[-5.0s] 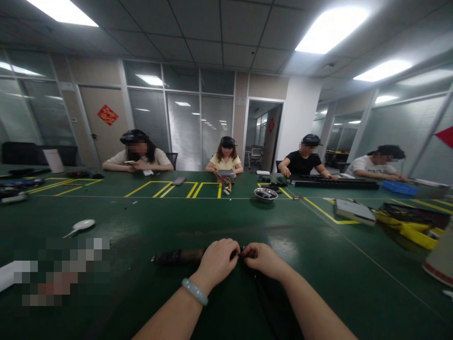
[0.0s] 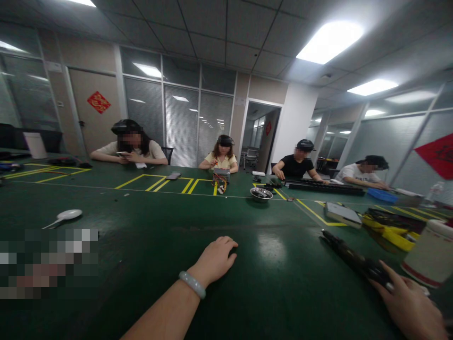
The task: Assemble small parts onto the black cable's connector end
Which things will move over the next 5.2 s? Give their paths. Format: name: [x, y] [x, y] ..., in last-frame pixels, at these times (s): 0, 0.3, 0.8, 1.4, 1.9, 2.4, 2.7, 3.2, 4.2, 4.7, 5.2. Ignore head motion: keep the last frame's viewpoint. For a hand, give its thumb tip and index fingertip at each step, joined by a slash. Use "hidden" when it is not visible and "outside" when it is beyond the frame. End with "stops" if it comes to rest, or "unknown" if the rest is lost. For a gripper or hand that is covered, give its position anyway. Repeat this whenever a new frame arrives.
black electric screwdriver with cable: [357, 262] [280, 256] [180, 249] [183, 249] [189, 249] [192, 251] [191, 254] [189, 253] [195, 251] stops
small metal nut: hidden hidden hidden [246, 302] [243, 274] [242, 252] stops
left hand: [237, 257]/[240, 246] [243, 244]/[246, 229] [219, 226]/[218, 225] [228, 253]/[227, 247] [232, 246]/[231, 243] [234, 253]/[235, 249] [234, 254]/[235, 252] [231, 255]/[232, 246] [236, 250]/[238, 249] [238, 254]/[241, 250] [237, 254]/[240, 251]
right hand: [374, 280]/[381, 261] [304, 275]/[301, 252] [203, 260]/[203, 232] [255, 292]/[252, 281] [238, 250]/[239, 253] [247, 257]/[247, 259] [244, 260]/[246, 261] [244, 258]/[247, 259] [246, 258]/[249, 260] [248, 260]/[249, 259] [252, 261]/[249, 258]

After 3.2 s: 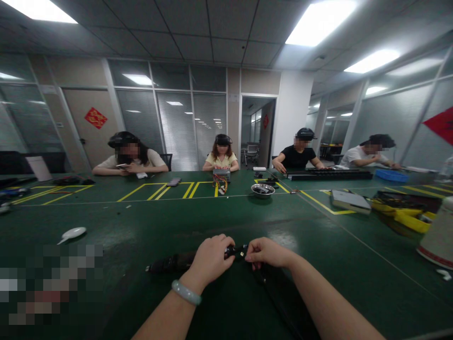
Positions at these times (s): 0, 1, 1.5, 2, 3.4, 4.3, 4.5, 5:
small metal nut: [242, 254] [244, 254] [246, 255] [246, 254] hidden [245, 248] [245, 252] [247, 264]
left hand: [233, 257]/[234, 248] [237, 252]/[240, 251] [240, 256]/[242, 251] [239, 256]/[242, 252] [236, 257]/[242, 254] [233, 251]/[236, 239] [235, 252]/[236, 241] [234, 251]/[236, 244]
right hand: [246, 260]/[250, 260] [249, 259]/[253, 260] [252, 261]/[253, 260] [256, 261]/[252, 258] [249, 255]/[248, 254] [249, 254]/[250, 254] [245, 250]/[249, 249] [243, 239]/[246, 240]

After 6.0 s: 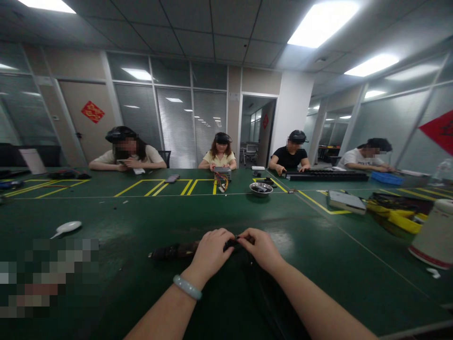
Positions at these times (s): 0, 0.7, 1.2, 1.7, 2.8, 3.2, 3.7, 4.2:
right hand: [241, 241]/[239, 241] [242, 249]/[243, 250] [242, 251]/[243, 252] stops

